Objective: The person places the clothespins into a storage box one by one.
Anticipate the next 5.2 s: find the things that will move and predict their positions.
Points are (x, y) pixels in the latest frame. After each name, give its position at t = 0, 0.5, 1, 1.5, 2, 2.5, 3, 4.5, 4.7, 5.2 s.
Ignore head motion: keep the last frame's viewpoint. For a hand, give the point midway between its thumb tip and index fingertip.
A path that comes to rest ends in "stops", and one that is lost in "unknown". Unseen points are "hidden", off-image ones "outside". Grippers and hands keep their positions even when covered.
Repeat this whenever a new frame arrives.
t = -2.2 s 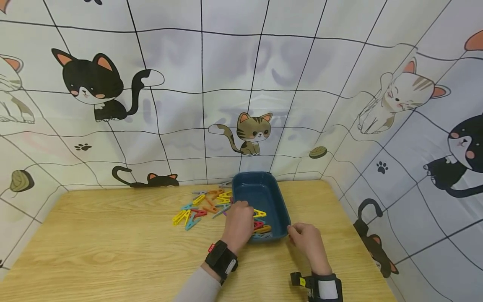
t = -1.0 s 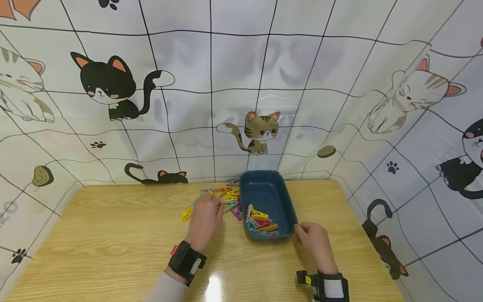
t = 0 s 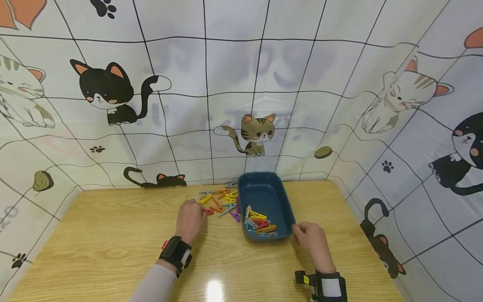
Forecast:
light blue clothespin: hidden hidden hidden hidden hidden (245, 209) (249, 208) (261, 206) stops
left hand: (203, 214) (202, 215) (201, 214) (206, 213) (226, 206) (245, 204) (253, 208) (216, 207) (204, 209) (188, 216)

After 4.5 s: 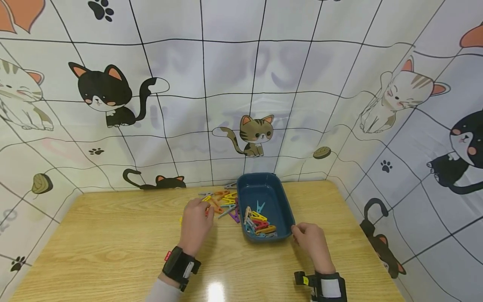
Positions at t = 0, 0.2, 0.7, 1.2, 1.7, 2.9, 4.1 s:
yellow clothespin: (186, 217) (186, 217) (186, 217) (186, 217) (186, 217) (217, 210) (257, 221)
left hand: (215, 209) (203, 210) (188, 217) (183, 221) (181, 218) (212, 215) (253, 224)

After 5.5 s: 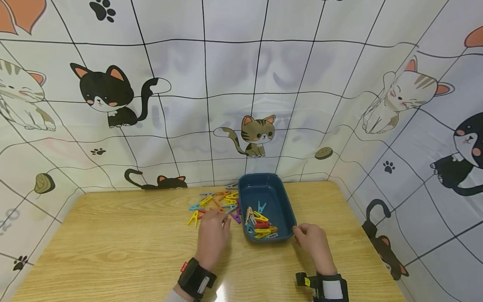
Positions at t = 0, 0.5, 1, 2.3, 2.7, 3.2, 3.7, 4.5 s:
yellow clothespin: (194, 218) (194, 218) (194, 218) (194, 218) (200, 216) (215, 213) (234, 214) (257, 219)
left hand: (232, 219) (204, 218) (194, 219) (188, 223) (195, 222) (210, 221) (227, 222) (251, 226)

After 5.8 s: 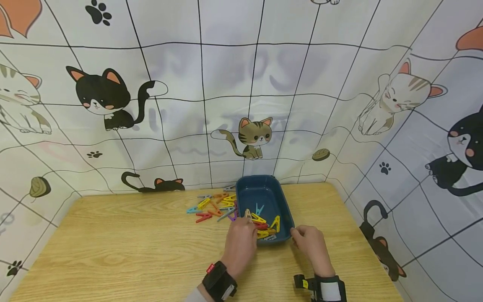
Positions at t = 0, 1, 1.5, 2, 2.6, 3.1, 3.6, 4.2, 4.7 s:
red clothespin: (204, 216) (204, 216) (204, 216) (206, 217) (206, 217) (211, 214) (220, 214) (239, 214) (248, 214)
left hand: (259, 230) (212, 220) (203, 219) (199, 218) (199, 221) (205, 222) (216, 223) (238, 221) (247, 221)

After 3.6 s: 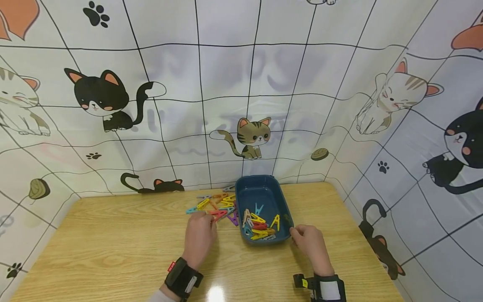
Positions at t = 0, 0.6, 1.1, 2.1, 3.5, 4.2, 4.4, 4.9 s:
red clothespin: (219, 214) (238, 214) (247, 214) stops
left hand: (215, 223) (237, 221) (246, 221) (250, 219) (219, 218) stops

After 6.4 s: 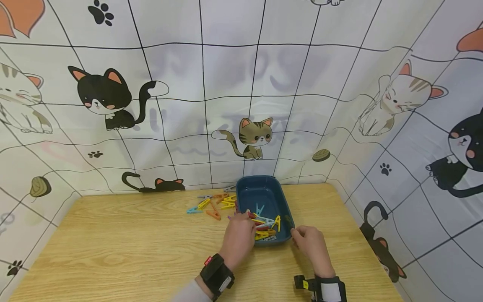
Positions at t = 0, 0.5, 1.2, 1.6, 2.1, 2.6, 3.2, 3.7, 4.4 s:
gray-blue clothespin: (265, 223) (277, 232) stops
yellow clothespin: (204, 203) (204, 203) (204, 203) (204, 203) (204, 203) (205, 203) (213, 202) (233, 204) (257, 222)
left hand: (257, 229) (262, 230) (223, 214) (206, 210) (201, 209) (201, 207) (208, 206) (229, 209) (252, 224)

